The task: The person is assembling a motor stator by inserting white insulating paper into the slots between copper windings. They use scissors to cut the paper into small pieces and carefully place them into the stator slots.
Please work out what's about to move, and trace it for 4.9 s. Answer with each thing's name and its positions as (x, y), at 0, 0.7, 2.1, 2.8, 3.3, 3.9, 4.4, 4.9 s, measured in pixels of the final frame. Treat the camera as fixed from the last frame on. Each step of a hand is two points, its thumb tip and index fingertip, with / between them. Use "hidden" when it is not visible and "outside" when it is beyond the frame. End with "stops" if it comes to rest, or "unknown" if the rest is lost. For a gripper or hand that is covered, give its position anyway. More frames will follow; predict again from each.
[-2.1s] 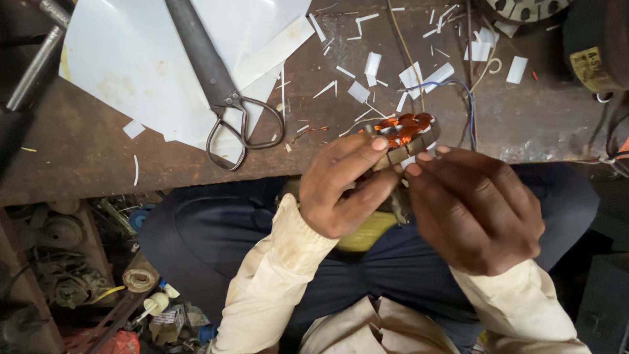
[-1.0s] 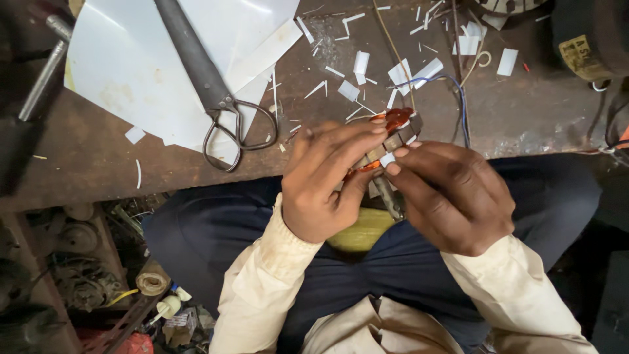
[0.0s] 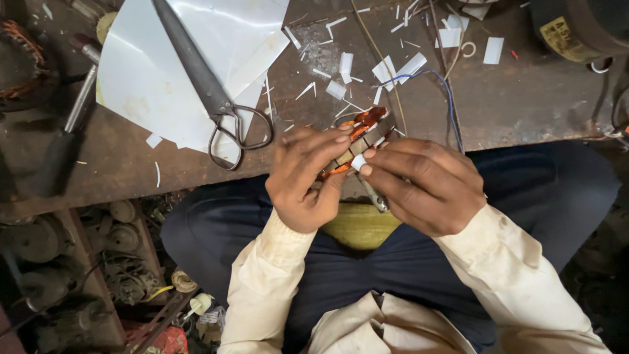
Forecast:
copper-wound motor stator: (358, 146) (364, 141) (347, 149) (352, 159) (353, 154) (350, 162) (355, 127) (365, 133)
small white paper piece: (359, 162) (362, 157) (354, 150) hidden hidden hidden hidden hidden
left hand: (346, 165)/(342, 142) (348, 166)/(352, 137) (352, 158)/(338, 135) (364, 199)/(356, 169) (365, 195)/(353, 155) (360, 207)/(350, 176) (351, 152)/(331, 114) (370, 158)/(356, 116)
right hand: (379, 176)/(368, 164) (377, 164)/(364, 158) (360, 156)/(372, 139) (369, 192)/(381, 167) (371, 181)/(385, 156) (369, 200)/(383, 173) (390, 144)/(402, 115) (383, 142)/(391, 140)

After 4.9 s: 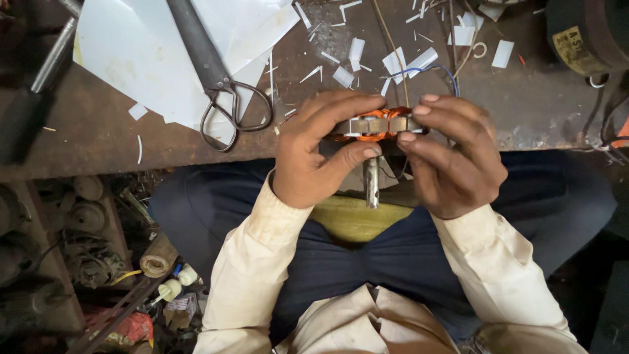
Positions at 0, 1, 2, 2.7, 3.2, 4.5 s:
copper-wound motor stator: (375, 125) (371, 98) (348, 62) (365, 57) stops
large metal scissors: (213, 74) (213, 74) (213, 74) (217, 79) (248, 96) (247, 165)
long white paper strip: (262, 38) (262, 38) (262, 38) (262, 38) (243, 75) (231, 74)
left hand: (380, 151)/(372, 104) (379, 123)/(356, 112) (330, 41)/(308, 17) (191, 103)/(176, 87) (211, 102)/(188, 72) (190, 102)/(179, 79)
right hand: (394, 135)/(406, 133) (384, 115)/(393, 112) (384, 85)/(422, 18) (226, 135)/(226, 102) (262, 130)/(273, 83) (273, 216)/(267, 162)

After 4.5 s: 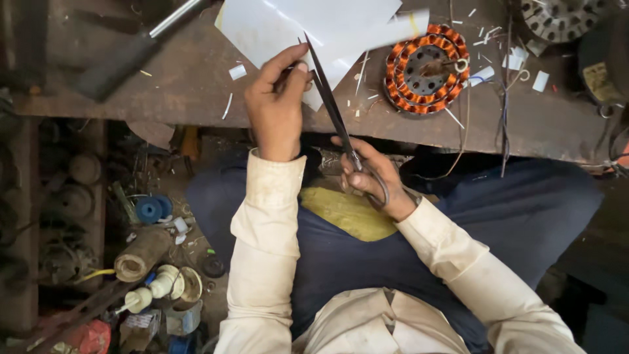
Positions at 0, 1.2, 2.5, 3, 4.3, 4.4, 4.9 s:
large metal scissors: (340, 128) (342, 134) (342, 132) (343, 126) (310, 59) stops
long white paper strip: (371, 39) (347, 47) (347, 46) (349, 46) (400, 31) stops
small white paper piece: hidden hidden hidden (305, 65) (456, 148) (457, 146) (461, 155)
left hand: (303, 66)/(302, 45) (299, 76)/(299, 58) (300, 74)/(295, 63) (305, 72)/(299, 60) (442, 151)/(446, 140) (441, 146)/(447, 141) (451, 148)/(451, 144)
right hand: (352, 179)/(336, 140) (349, 186)/(338, 145) (351, 181)/(340, 143) (338, 171)/(340, 133) (466, 148)/(478, 146) (464, 147)/(477, 143) (465, 160)/(472, 151)

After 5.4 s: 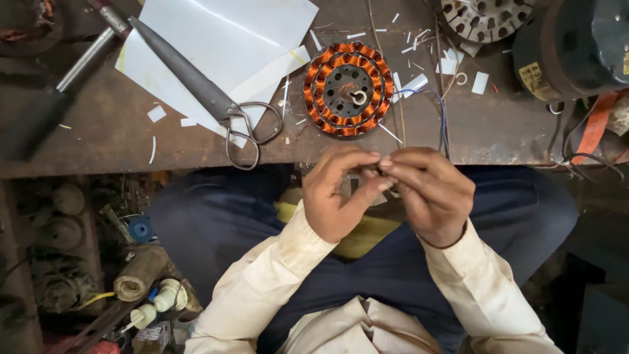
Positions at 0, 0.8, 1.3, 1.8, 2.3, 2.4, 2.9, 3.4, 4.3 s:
copper-wound motor stator: (348, 89) (348, 89) (348, 89) (362, 115) (384, 143) (386, 142) (388, 142) (392, 142) (395, 142)
small white paper piece: (379, 165) (378, 178) (436, 153) (420, 137) (394, 150) (393, 151) (397, 157) (397, 149) (405, 148)
left hand: (379, 182)/(369, 159) (371, 172)/(368, 167) (313, 81)/(295, 58) (359, 123)/(346, 91) (366, 151)/(373, 131) (367, 151)/(374, 144) (369, 154)/(378, 151) (384, 165)/(387, 153) (389, 164)/(389, 160)
right hand: (393, 174)/(390, 165) (384, 178)/(392, 170) (437, 157)/(450, 151) (428, 141)/(435, 143) (396, 156)/(399, 155) (394, 154)/(398, 154) (401, 153)/(408, 157) (404, 149)/(406, 150) (410, 151)/(410, 148)

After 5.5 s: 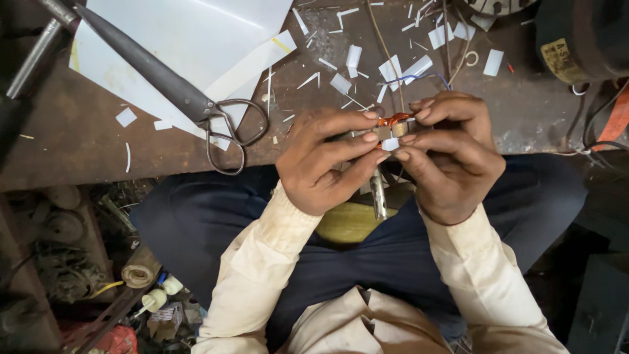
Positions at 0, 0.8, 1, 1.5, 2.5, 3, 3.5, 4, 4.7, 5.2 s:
copper-wound motor stator: (385, 132) (377, 149) (379, 154) (381, 150) (374, 156) (374, 168) (361, 100) (345, 82) (352, 73) (352, 73)
large metal scissors: (189, 100) (189, 100) (189, 100) (189, 100) (189, 100) (189, 100) (189, 100) (189, 100) (217, 87) (307, 199)
small white paper piece: (390, 145) (397, 161) hidden hidden hidden hidden hidden hidden hidden hidden
left hand: (387, 153)/(371, 137) (385, 175)/(372, 129) (387, 195)/(389, 151) (389, 197)/(393, 157) (379, 194)/(382, 156) (369, 217)/(373, 189) (342, 110)/(329, 69) (328, 85)/(287, 43) (251, 75)/(226, 58) (250, 71)/(229, 65)
right hand: (391, 151)/(408, 142) (400, 184)/(431, 145) (400, 185)/(428, 151) (397, 188)/(422, 159) (381, 191)/(417, 164) (380, 217)/(420, 191) (396, 118)/(427, 74) (370, 92)/(412, 28) (249, 136)/(237, 106) (335, 242)/(334, 203)

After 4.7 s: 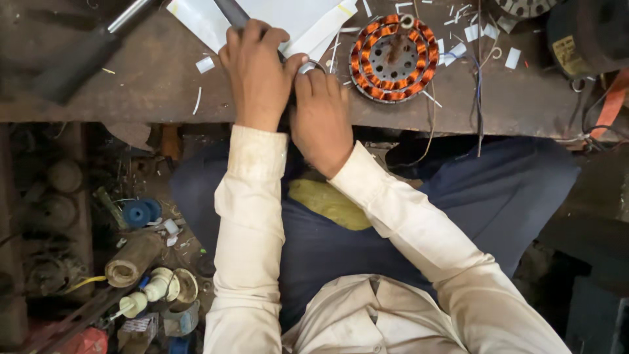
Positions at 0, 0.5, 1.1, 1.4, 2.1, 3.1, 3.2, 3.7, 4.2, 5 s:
large metal scissors: (280, 54) (335, 173) (324, 137) (309, 123) (313, 125) (308, 123) (295, 115) (254, 68) stops
long white paper strip: (320, 29) (321, 39) (307, 37) (298, 36) (293, 52) (296, 49) (296, 49) (296, 49) hidden hidden
small white paper piece: hidden hidden hidden hidden hidden (254, 62) (233, 65) (294, 70) (432, 123) (434, 101)
left hand: (302, 56)/(287, 37) (298, 57)/(284, 47) (250, 59)/(234, 29) (268, 66)/(262, 53) (262, 70)/(259, 55) (250, 68)/(242, 54) (231, 67)/(213, 48) (279, 76)/(275, 63) (382, 70)/(381, 26) (420, 69)/(428, 45)
right hand: (296, 103)/(294, 72) (355, 219)/(357, 181) (339, 186)/(318, 150) (307, 177)/(303, 135) (316, 176)/(309, 141) (309, 171)/(311, 133) (300, 158)/(314, 118) (296, 107)/(292, 71) (436, 128)/(446, 122) (441, 107)/(447, 100)

